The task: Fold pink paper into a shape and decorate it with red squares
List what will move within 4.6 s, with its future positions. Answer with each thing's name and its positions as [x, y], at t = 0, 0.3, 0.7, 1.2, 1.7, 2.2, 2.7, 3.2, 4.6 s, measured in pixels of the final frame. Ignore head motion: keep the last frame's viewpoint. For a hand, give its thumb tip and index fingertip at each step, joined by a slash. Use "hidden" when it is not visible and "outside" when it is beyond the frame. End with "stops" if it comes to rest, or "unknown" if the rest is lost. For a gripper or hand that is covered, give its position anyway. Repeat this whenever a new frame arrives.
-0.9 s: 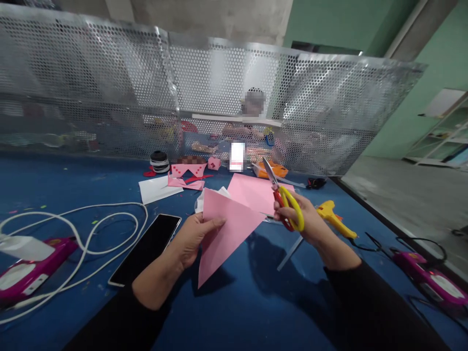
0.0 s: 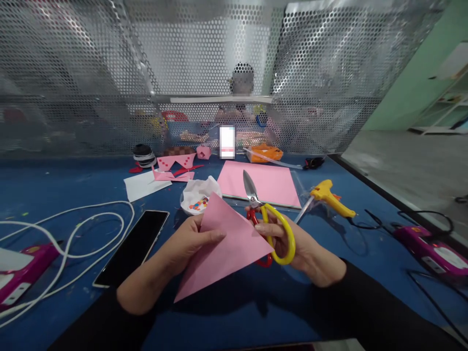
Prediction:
folded pink paper triangle: [223, 246] [225, 249] [208, 233] [185, 216] [195, 224] [196, 228] [194, 229] [194, 229] [191, 235]
scissors with red and yellow handles: [263, 216] [264, 216] [272, 215] [280, 238] [278, 236] [276, 236] [274, 236] [275, 239] [270, 250]
left hand: [230, 234]/[230, 226] [233, 240]/[235, 231] [218, 219]/[216, 215] [192, 202]/[190, 196] [203, 210]/[200, 208] [205, 213]/[202, 208] [205, 213]/[203, 206] [206, 215]/[204, 208] [198, 207]/[198, 204]
right hand: [253, 228]/[250, 214] [252, 229]/[252, 217] [270, 219]/[256, 207] [294, 239]/[264, 230] [287, 234]/[258, 235] [280, 236]/[258, 240] [276, 238]/[260, 243] [273, 238]/[259, 244] [275, 262]/[260, 258]

